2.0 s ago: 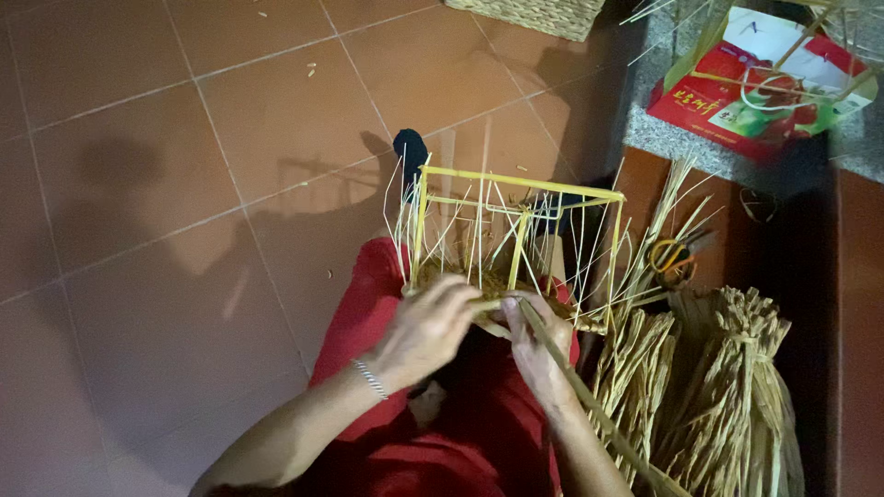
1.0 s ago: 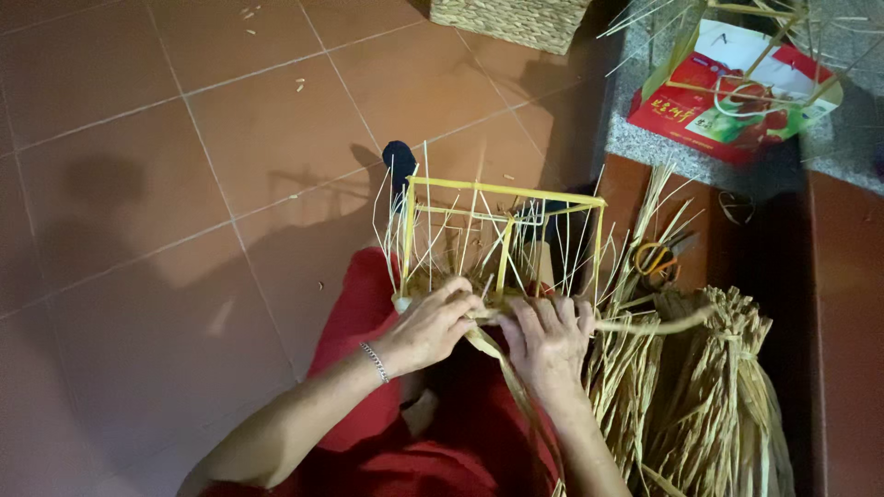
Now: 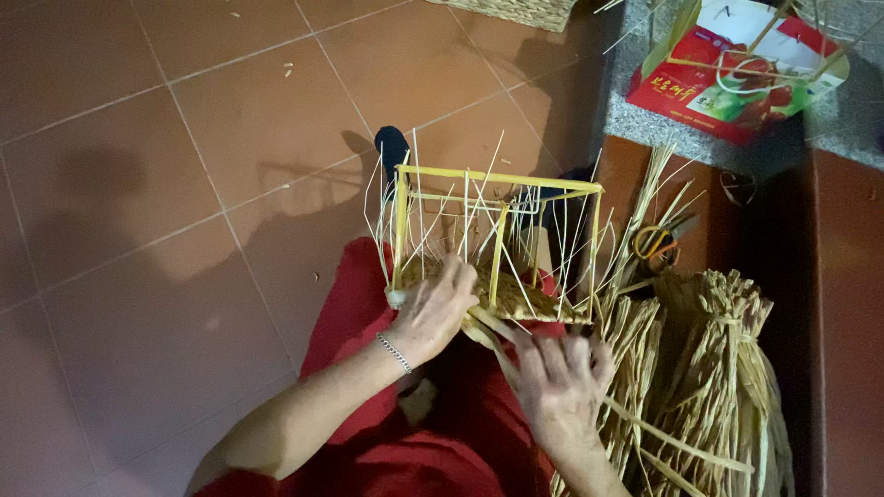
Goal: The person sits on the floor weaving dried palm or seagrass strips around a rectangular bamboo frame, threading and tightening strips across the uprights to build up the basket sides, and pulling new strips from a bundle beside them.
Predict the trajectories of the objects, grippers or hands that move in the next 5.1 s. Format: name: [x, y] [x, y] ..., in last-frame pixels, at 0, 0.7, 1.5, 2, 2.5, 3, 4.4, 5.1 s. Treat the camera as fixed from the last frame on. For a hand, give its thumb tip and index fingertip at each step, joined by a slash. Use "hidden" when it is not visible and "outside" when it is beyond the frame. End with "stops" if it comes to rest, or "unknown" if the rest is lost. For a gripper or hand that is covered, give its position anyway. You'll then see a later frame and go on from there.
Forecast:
bunch of dried weaving strips: [587, 395] [541, 377] [530, 226] [477, 185] [425, 196] [446, 207] [544, 392] [586, 404]
left hand: [469, 295]/[462, 285] [458, 312]/[487, 289] [470, 283]/[464, 259] [504, 318]/[467, 311] [471, 322]/[471, 283] [460, 320]/[478, 296] [474, 331]/[488, 306] [482, 316]/[490, 311]
right hand: [503, 356]/[519, 331] [522, 380]/[521, 358] [503, 285]/[502, 278] [494, 269]/[484, 240] [499, 274]/[497, 273] [504, 318]/[507, 322] [570, 411]/[559, 389] [638, 449]/[615, 426]

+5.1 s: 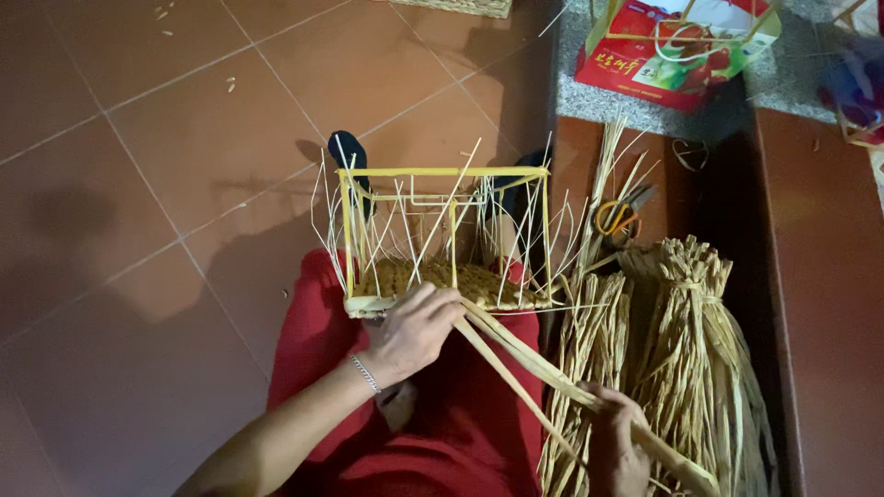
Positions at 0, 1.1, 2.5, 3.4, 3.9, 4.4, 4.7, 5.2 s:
bunch of dried weaving strips: [566, 384] [550, 252] [502, 400] [638, 332] [563, 195] [513, 197] [592, 277] [625, 310]
left hand: [456, 311]/[463, 305] [467, 291]/[466, 276] [480, 286]/[466, 287] [503, 310]/[503, 290] [490, 296]/[486, 275] [479, 286]/[473, 281] [482, 316]/[492, 298] [483, 299]/[480, 302]
right hand: [622, 421]/[598, 402] [490, 311]/[480, 312] [484, 345]/[491, 320] [515, 296]/[517, 291] [512, 280]/[512, 261] [508, 312]/[508, 306] [493, 291]/[497, 281] [506, 291]/[525, 288]

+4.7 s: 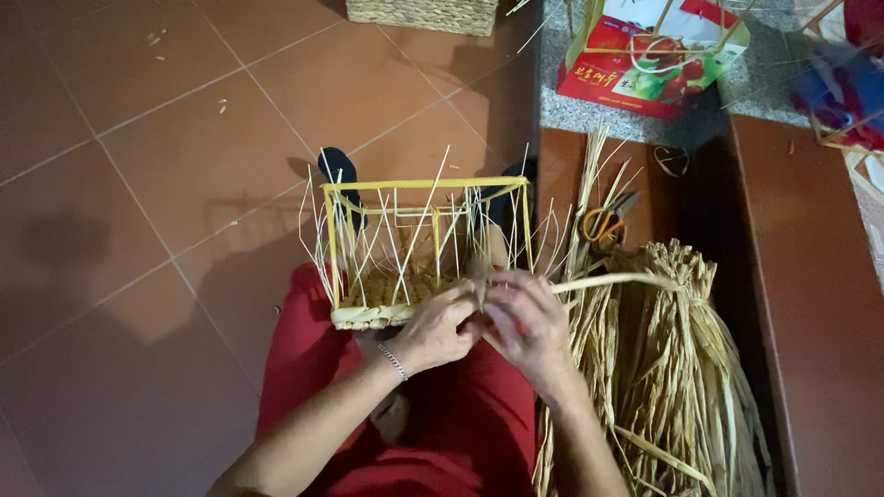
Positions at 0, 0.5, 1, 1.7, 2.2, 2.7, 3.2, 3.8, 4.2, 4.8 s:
partly woven basket with yellow frame: [428, 254] [428, 254] [428, 254] [426, 255] [422, 255] [421, 254] [415, 253] [381, 260] stops
bunch of dried weaving strips: [580, 283] [614, 315] [581, 401] [559, 396] [567, 274] [513, 270] [531, 352] [502, 375] [502, 375] [512, 375]
left hand: [474, 326]/[483, 308] [474, 309]/[472, 311] [486, 299]/[483, 280] [482, 307]/[502, 298] [478, 305]/[479, 311] [484, 314]/[491, 294] [492, 309]/[489, 310] [470, 307]/[472, 299] [467, 315]/[467, 308] [476, 314]/[474, 310]
right hand: [483, 300]/[486, 290] [497, 300]/[515, 296] [508, 324]/[523, 325] [503, 362]/[502, 356] [510, 303]/[513, 280] [506, 315]/[505, 304] [513, 305]/[534, 303] [533, 326]/[533, 328] [531, 303]/[541, 305] [568, 319]/[578, 320]

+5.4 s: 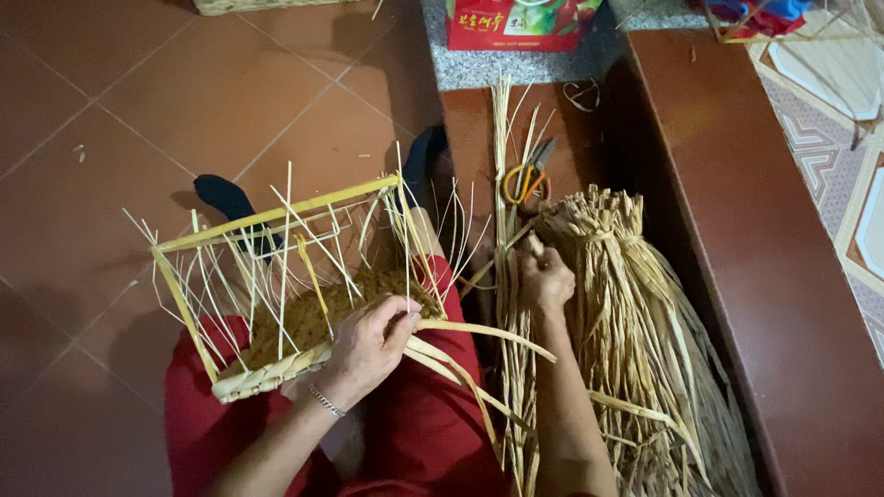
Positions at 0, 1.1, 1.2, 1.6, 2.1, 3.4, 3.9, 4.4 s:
partly woven basket with yellow frame: [300, 289] [318, 276] [319, 274] [323, 272] [332, 270] [330, 272] [336, 272] [329, 276]
bunch of dried weaving strips: [463, 362] [467, 348] [468, 351] [474, 352] [484, 353] [470, 189] [394, 177] [426, 201]
single dried seagrass strip: [532, 324] [395, 394] [373, 406] [389, 415] hidden hidden hidden hidden
left hand: [416, 314]/[413, 309] [408, 328]/[411, 321] [404, 332]/[412, 323] [409, 342]/[414, 329] [422, 292]/[420, 294] [425, 285]/[420, 266] [450, 288]/[442, 290] [433, 316]/[426, 277]
right hand: [531, 256]/[537, 255] [448, 308]/[451, 300] [434, 312]/[439, 301] [439, 300]/[438, 292] [451, 314]/[448, 303] [467, 283]/[458, 274] [447, 260]/[426, 243] [472, 251]/[462, 269]

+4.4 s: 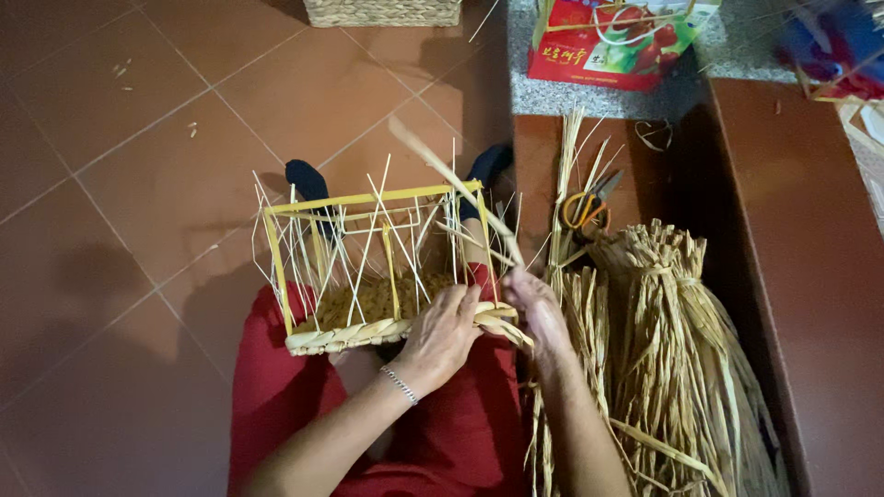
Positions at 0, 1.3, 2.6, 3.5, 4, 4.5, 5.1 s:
partly woven basket with yellow frame: [384, 268] [378, 267] [315, 222] [392, 223] [414, 220] stops
bunch of dried weaving strips: [483, 214] [563, 309] [376, 326] [399, 343] [412, 328] [396, 328] [388, 309]
left hand: [474, 323]/[473, 285] [488, 303]/[500, 298] [261, 231]/[259, 199] [286, 302]/[284, 295] [323, 299]/[324, 295] [339, 288]/[345, 284] [344, 310]/[344, 289]
right hand: [520, 269]/[507, 285] [551, 298]/[556, 289] [436, 308]/[441, 307] [497, 250]/[506, 220] [501, 248]/[507, 244] [373, 310]/[367, 291] [383, 287]/[361, 274]

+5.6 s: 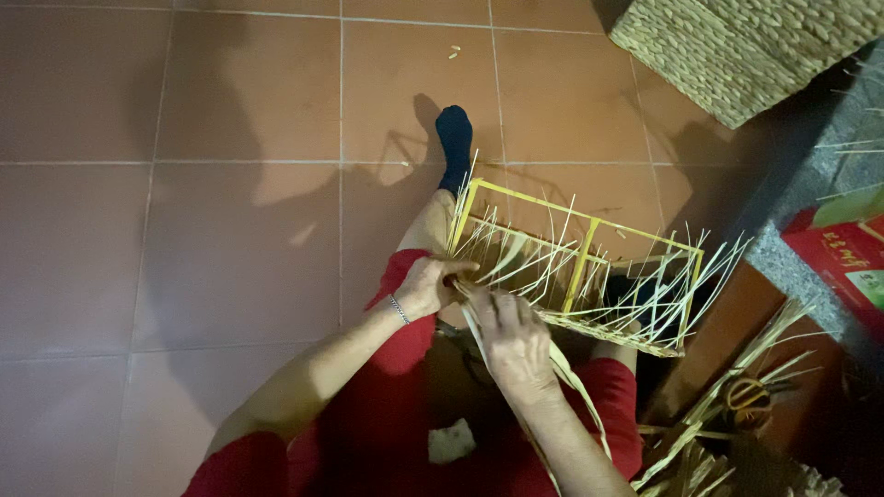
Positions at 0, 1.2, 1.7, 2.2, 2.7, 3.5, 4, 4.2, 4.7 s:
bunch of dried weaving strips: [532, 345] [529, 358] [534, 356] [551, 293] [506, 206] [553, 275] [545, 285] [547, 358] [543, 361]
left hand: [472, 293]/[481, 265] [470, 276]/[461, 273] [468, 270]/[465, 251] [463, 290]/[461, 277] [463, 275]/[463, 263] [472, 291]/[474, 283] [470, 283]/[467, 277] [470, 275]/[463, 268] [471, 272]/[468, 252]
right hand: [490, 316]/[486, 288] [492, 304]/[506, 313] [465, 330]/[474, 299] [491, 284]/[487, 290] [477, 296]/[478, 279] [488, 281]/[498, 263] [489, 287]/[491, 273] [484, 303]/[489, 290] [486, 310]/[488, 301]

